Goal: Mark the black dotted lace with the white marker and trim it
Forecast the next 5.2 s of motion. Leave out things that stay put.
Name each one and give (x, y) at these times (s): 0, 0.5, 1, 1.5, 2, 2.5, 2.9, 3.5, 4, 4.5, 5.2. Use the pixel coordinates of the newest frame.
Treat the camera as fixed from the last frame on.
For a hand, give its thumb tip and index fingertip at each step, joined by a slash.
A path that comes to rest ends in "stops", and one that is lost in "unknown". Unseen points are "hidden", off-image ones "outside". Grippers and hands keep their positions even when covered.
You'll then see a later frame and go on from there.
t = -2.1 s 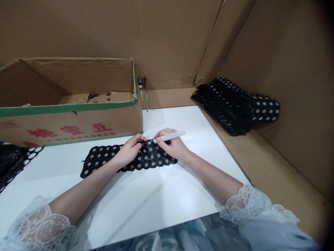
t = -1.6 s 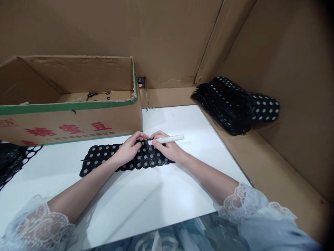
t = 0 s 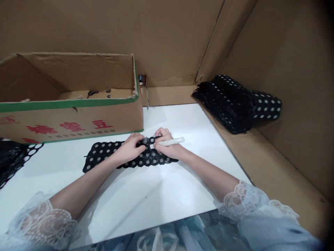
black dotted lace strip: (141, 158) (142, 156) (141, 156) (143, 159) (143, 155) (142, 157) (142, 157) (138, 154) (135, 150) (141, 158) (145, 156)
white marker pen: (169, 142) (175, 134) (175, 136) (165, 143) (177, 136) (176, 137) (170, 139) (167, 147) (172, 142) stops
left hand: (143, 146)/(144, 147) (144, 143)/(146, 144) (147, 140)/(148, 143) (147, 142)/(147, 145) (147, 138)/(143, 142) (152, 143)/(143, 145) (152, 145)/(142, 148) (144, 140)/(131, 138) (138, 139)/(128, 138) (151, 146)/(147, 146) (151, 146)/(147, 148)
right hand: (155, 144)/(160, 151) (163, 138)/(163, 143) (162, 137)/(160, 143) (155, 139)/(159, 144) (163, 139)/(171, 143) (164, 141)/(171, 143) (159, 141)/(166, 147) (155, 146)/(162, 152) (159, 142)/(166, 149) (158, 145)/(164, 154) (162, 146)/(168, 155)

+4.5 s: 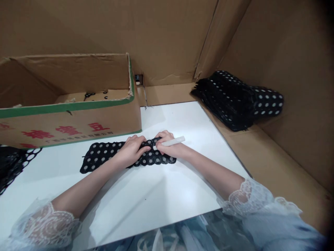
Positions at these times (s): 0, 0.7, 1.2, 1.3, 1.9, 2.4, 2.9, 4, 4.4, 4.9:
black dotted lace strip: (140, 159) (143, 157) (135, 164) (137, 163) (116, 152) (113, 153) (116, 152) (114, 153) (119, 152) (118, 154)
white marker pen: (171, 142) (171, 141) (169, 146) (168, 147) (167, 146) (171, 136) (166, 135) (172, 131) (171, 131) (171, 135)
left hand: (149, 147)/(146, 147) (149, 146)/(145, 149) (148, 155)/(143, 154) (148, 154)/(143, 154) (147, 150)/(143, 147) (145, 158)/(143, 153) (147, 156)/(142, 159) (149, 152)/(144, 152) (149, 139)/(148, 135) (149, 139)/(152, 142)
right hand: (157, 145)/(163, 154) (161, 147)/(167, 155) (154, 149)/(159, 157) (153, 150)/(159, 157) (153, 145)/(158, 150) (157, 143)/(160, 142) (159, 141)/(161, 140) (163, 133)/(166, 134) (162, 132)/(164, 134) (160, 136)/(166, 141)

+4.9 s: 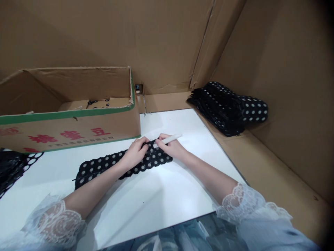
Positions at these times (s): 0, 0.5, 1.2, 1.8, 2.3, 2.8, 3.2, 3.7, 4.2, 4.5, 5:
black dotted lace strip: (118, 158) (118, 158) (118, 159) (117, 158) (118, 159) (117, 157) (127, 169) (126, 172) (126, 173) (125, 172) (126, 169)
white marker pen: (169, 139) (170, 139) (157, 147) (171, 144) (161, 147) (168, 141) (170, 140) (169, 151) (170, 140) stops
left hand: (148, 144)/(150, 146) (148, 142)/(147, 148) (146, 143)/(146, 150) (150, 147)/(146, 149) (148, 149)/(145, 152) (150, 147)/(148, 145) (152, 153)/(146, 153) (151, 152)/(149, 153) (150, 147)/(150, 146) (152, 151)/(152, 146) (151, 152)/(150, 153)
right hand: (157, 141)/(163, 146) (159, 137)/(162, 143) (151, 139)/(151, 140) (159, 142)/(164, 148) (154, 143)/(154, 145) (159, 144)/(167, 150) (159, 141)/(166, 149) (155, 149)/(160, 153) (156, 143)/(163, 149) stops

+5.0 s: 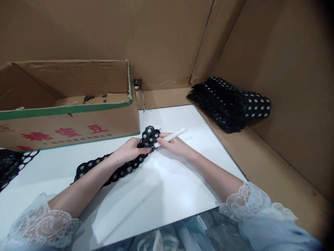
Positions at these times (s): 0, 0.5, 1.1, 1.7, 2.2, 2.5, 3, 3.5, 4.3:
black dotted lace strip: (125, 167) (125, 167) (126, 169) (133, 165) stops
white marker pen: (172, 137) (171, 136) (169, 136) (179, 131) (175, 138) (170, 145) (159, 146) (171, 139) (176, 132)
left hand: (151, 149)/(150, 150) (150, 150)/(150, 150) (153, 147)/(150, 147) (151, 139)/(149, 144) (150, 139)/(146, 146) (150, 140)/(145, 147) (150, 140)/(147, 147) (151, 140)/(147, 148) (156, 146)/(153, 148)
right hand: (158, 140)/(163, 146) (157, 139)/(162, 146) (158, 139)/(165, 145) (166, 129)/(162, 136) (161, 135)/(160, 141) (156, 141)/(158, 145) (153, 137)/(153, 138) (158, 137)/(162, 143) (163, 136)/(171, 140)

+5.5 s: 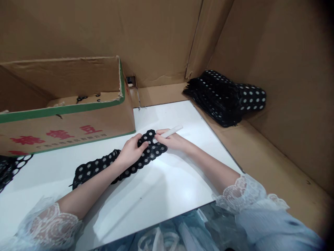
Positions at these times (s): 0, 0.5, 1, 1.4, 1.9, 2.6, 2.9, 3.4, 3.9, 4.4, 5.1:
white marker pen: (169, 132) (168, 136) (170, 131) (169, 139) (162, 142) (169, 134) (170, 132) (171, 136) (165, 144) (167, 139) (170, 132)
right hand: (157, 137)/(165, 140) (158, 143)/(165, 143) (157, 135)/(166, 139) (155, 140)/(162, 144) (152, 138)/(155, 142) (156, 134)/(159, 141) (156, 134)/(160, 141) (158, 139)/(164, 144) (153, 142)/(153, 145) (155, 140)/(161, 144) (159, 137)/(162, 142)

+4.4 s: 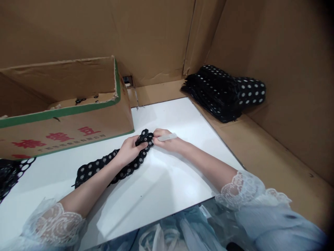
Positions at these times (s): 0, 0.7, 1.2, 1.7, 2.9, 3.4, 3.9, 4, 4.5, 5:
white marker pen: (165, 137) (168, 130) (169, 129) (167, 133) (173, 126) (171, 130) (167, 136) (162, 142) (157, 144) (156, 148)
left hand: (148, 143)/(146, 144) (148, 143)/(146, 144) (141, 135)/(142, 134) (137, 132)/(139, 131) (140, 134)/(139, 138) (144, 137)/(141, 144) (144, 138)/(141, 145) (145, 138)/(143, 144) (144, 137)/(143, 144) (143, 136)/(140, 143)
right hand: (153, 138)/(159, 142) (157, 136)/(161, 141) (156, 135)/(162, 141) (155, 142)/(163, 143) (158, 124)/(157, 132) (154, 130)/(159, 138) (150, 134)/(155, 141) (148, 134)/(153, 140) (148, 130)/(151, 134) (148, 133)/(152, 137)

